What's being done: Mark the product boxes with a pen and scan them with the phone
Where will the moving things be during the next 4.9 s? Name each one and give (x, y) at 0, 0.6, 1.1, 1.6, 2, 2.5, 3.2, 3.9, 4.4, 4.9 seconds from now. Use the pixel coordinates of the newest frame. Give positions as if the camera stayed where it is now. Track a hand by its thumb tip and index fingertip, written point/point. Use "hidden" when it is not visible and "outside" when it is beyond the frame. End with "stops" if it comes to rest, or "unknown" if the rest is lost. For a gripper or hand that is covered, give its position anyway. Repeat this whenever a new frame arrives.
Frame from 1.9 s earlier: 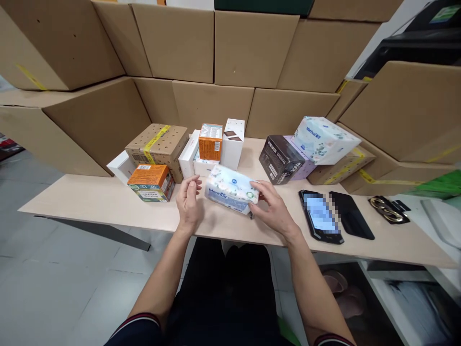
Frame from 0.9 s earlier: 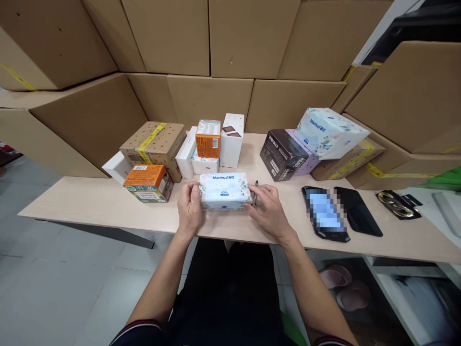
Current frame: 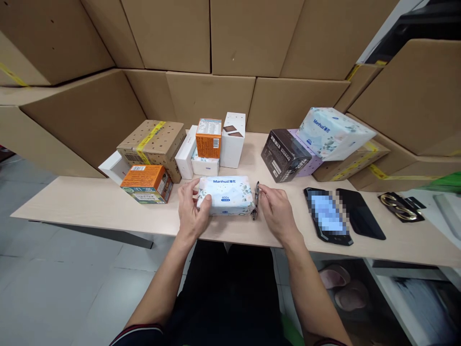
black and clear pen: (256, 200) (263, 197) (279, 185) (258, 187) (254, 190) (253, 189) (255, 190) (263, 201) stops
rugged black scanner phone: (328, 215) (328, 215) (328, 215) (328, 215) (328, 215) (328, 215) (328, 215) (328, 215) (324, 214) (317, 213)
left hand: (208, 195)/(201, 181) (215, 205)/(218, 198) (227, 210)/(230, 198) (225, 208)/(229, 201) (226, 208)/(229, 201) (226, 207)/(229, 202) (226, 208)/(230, 201) (220, 211)/(222, 205) (216, 212)/(219, 209) (217, 226)/(222, 221)
right hand: (263, 195)/(254, 186) (267, 196)/(261, 196) (259, 181)/(255, 178) (239, 186)/(236, 190) (234, 190)/(233, 195) (233, 191)/(232, 196) (234, 190)/(232, 196) (266, 198)/(257, 189) (306, 223)/(343, 211) (307, 222)/(341, 211)

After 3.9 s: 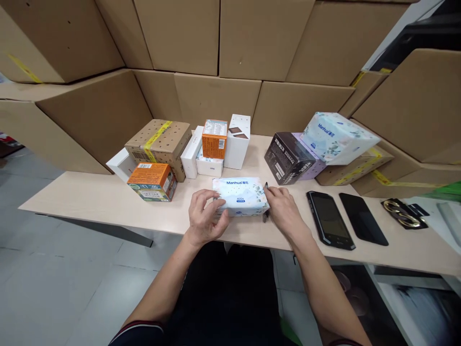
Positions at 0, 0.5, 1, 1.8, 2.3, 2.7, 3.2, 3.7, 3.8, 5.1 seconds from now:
rugged black scanner phone: (330, 219) (326, 217) (320, 217) (254, 230) (252, 229) (257, 228) (245, 225) (242, 223) (242, 222) (330, 213)
left hand: (224, 210)/(226, 204) (220, 211)/(223, 207) (221, 224)/(226, 220) (233, 216)/(245, 216) (232, 212)/(242, 212) (240, 211)/(251, 212) (228, 206)/(241, 205) (226, 206)/(241, 202) (226, 205)/(240, 201) (222, 212)/(221, 178)
right hand: (269, 199)/(260, 191) (308, 226)/(345, 216) (309, 225)/(343, 215) (244, 248)/(279, 233) (241, 244)/(273, 230) (247, 243)/(281, 231) (240, 239)/(273, 224) (238, 237)/(270, 222) (239, 237)/(270, 222) (315, 220)/(348, 212)

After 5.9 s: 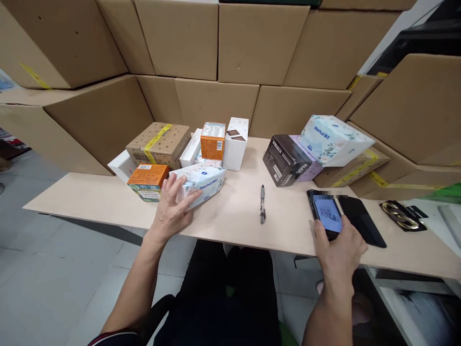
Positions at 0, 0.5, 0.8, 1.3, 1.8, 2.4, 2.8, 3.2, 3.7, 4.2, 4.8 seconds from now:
black and clear pen: (262, 204) (262, 204) (262, 204) (262, 204) (262, 204) (262, 204) (262, 204) (262, 204) (262, 204) (269, 185) (297, 190)
rugged black scanner phone: (326, 213) (328, 211) (340, 217) stops
dark brown snack box: (286, 160) (286, 160) (288, 160) (286, 157) (262, 192) (262, 191) (263, 207) (259, 208) (259, 208) (259, 208) (259, 202)
left hand: (188, 204)/(201, 194) (195, 204)/(204, 196) (240, 222)/(245, 223) (232, 216)/(241, 211) (224, 210)/(220, 194) (230, 211)/(229, 187) (219, 204)/(227, 208) (231, 208)/(227, 212) (235, 207)/(229, 193) (235, 207)/(229, 194) (237, 210)/(231, 186)
right hand: (317, 221)/(343, 215) (317, 213)/(340, 204) (290, 174)/(324, 154) (297, 182)/(322, 163) (284, 203)/(287, 180) (281, 206)/(288, 181) (285, 220)/(287, 198) (288, 217)/(280, 207) (291, 206)/(281, 200) (285, 197)/(280, 197) (284, 195)/(278, 191)

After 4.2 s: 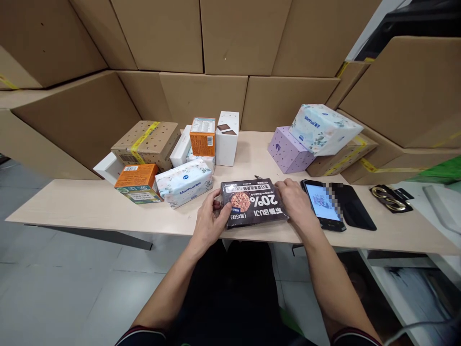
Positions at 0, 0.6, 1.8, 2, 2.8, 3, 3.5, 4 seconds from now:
black and clear pen: (262, 179) (288, 181) (321, 189) (327, 197) (321, 208) (322, 208) (309, 205) (307, 204)
dark brown snack box: (253, 202) (253, 196) (254, 189) (255, 189) (259, 196) stops
left hand: (229, 204)/(222, 191) (231, 206)/(224, 182) (236, 206)/(219, 179) (236, 207)/(222, 179) (238, 211)/(229, 186) stops
right hand: (278, 189)/(273, 190) (277, 188)/(271, 184) (315, 193)/(319, 183) (325, 187)/(326, 194) (282, 194)/(276, 189) (275, 196)/(270, 195) (270, 191)/(264, 192) (269, 190)/(264, 190)

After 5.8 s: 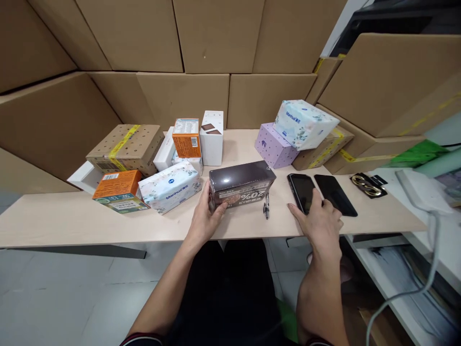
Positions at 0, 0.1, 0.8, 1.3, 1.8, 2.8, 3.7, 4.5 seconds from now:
rugged black scanner phone: (303, 193) (304, 193) (303, 189) (260, 208) (254, 205) (247, 198) (256, 197) (301, 201)
dark brown snack box: (241, 185) (242, 185) (223, 188) (223, 188) (223, 188) (223, 188) (223, 188) (240, 185)
left hand: (226, 203)/(212, 177) (226, 203)/(213, 177) (227, 219)/(229, 211) (240, 192)/(260, 191) (243, 188)/(255, 187) (236, 187)/(247, 183) (238, 188)/(251, 182) (226, 203)/(211, 171)
right hand: (292, 203)/(316, 191) (294, 201)/(317, 191) (286, 202)/(325, 184) (256, 220)/(292, 194) (253, 217)/(290, 192) (250, 215)/(282, 187) (254, 214)/(288, 189) (294, 210)/(316, 196)

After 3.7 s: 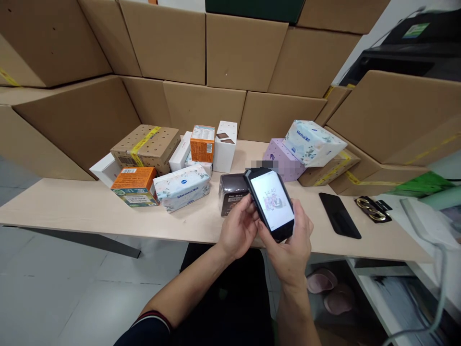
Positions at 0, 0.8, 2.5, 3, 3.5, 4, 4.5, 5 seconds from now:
black and clear pen: (271, 216) (271, 216) hidden hidden hidden (287, 199) (288, 200) (296, 211)
rugged black scanner phone: (271, 203) (306, 216) (311, 217) stops
dark brown snack box: (233, 192) (249, 192) (250, 152) stops
white floral tissue pack: (314, 143) (314, 143) (252, 191) (243, 197) (246, 189) (249, 195) (249, 198) (250, 207)
left hand: (249, 194)/(261, 190) (234, 208)/(223, 176) unknown
right hand: (261, 222)/(297, 200) (298, 224)/(321, 213) (264, 213)/(277, 187) (263, 214)/(266, 190) (273, 212)/(273, 201) (284, 211)/(286, 199) (270, 204)/(271, 198) (282, 213)/(277, 212)

